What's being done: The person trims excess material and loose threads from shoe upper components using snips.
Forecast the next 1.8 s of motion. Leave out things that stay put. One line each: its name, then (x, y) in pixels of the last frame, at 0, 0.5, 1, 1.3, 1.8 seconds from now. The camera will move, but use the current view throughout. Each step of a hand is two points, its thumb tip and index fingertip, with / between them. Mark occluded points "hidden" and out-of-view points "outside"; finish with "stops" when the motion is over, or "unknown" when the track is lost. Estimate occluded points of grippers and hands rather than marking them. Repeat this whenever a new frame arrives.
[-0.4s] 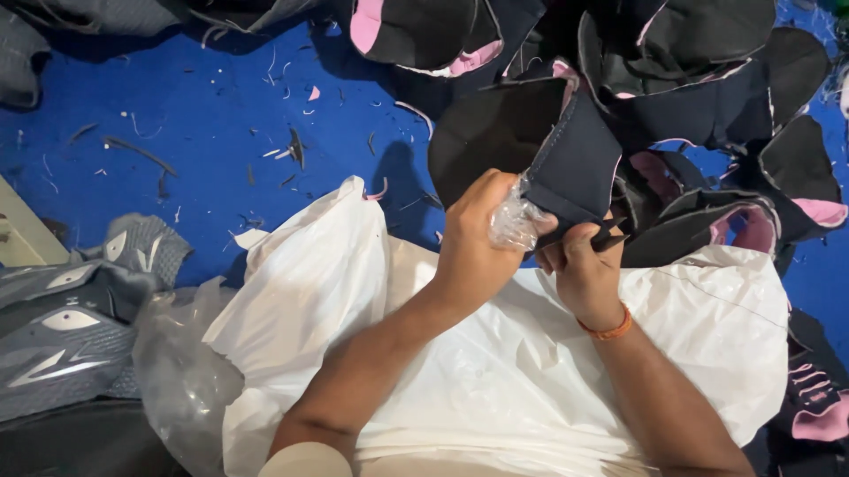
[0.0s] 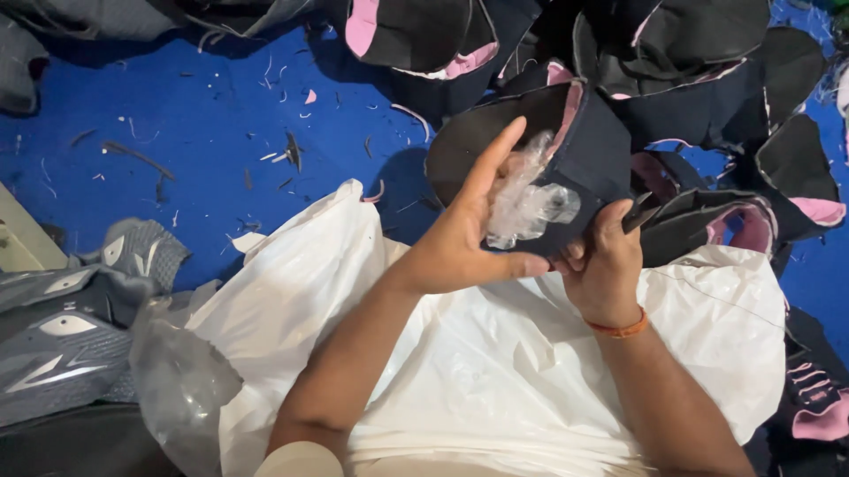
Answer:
navy shoe upper with pink lining: (541, 152) (551, 153) (567, 155) (581, 141) (591, 145)
crumpled clear plastic piece: (527, 199) (541, 202) (547, 220) (551, 246) (500, 186)
black thread snips: (639, 213) (636, 217) (603, 235) (680, 207) (714, 214)
left hand: (543, 268)/(518, 126) (540, 228)/(550, 178) (525, 216)/(546, 210) (522, 246)/(547, 240) (488, 192)/(488, 169)
right hand: (629, 200)/(584, 214) (621, 205)/(580, 217) (579, 222)/(571, 237) (654, 191)/(618, 226) (708, 210)/(620, 223)

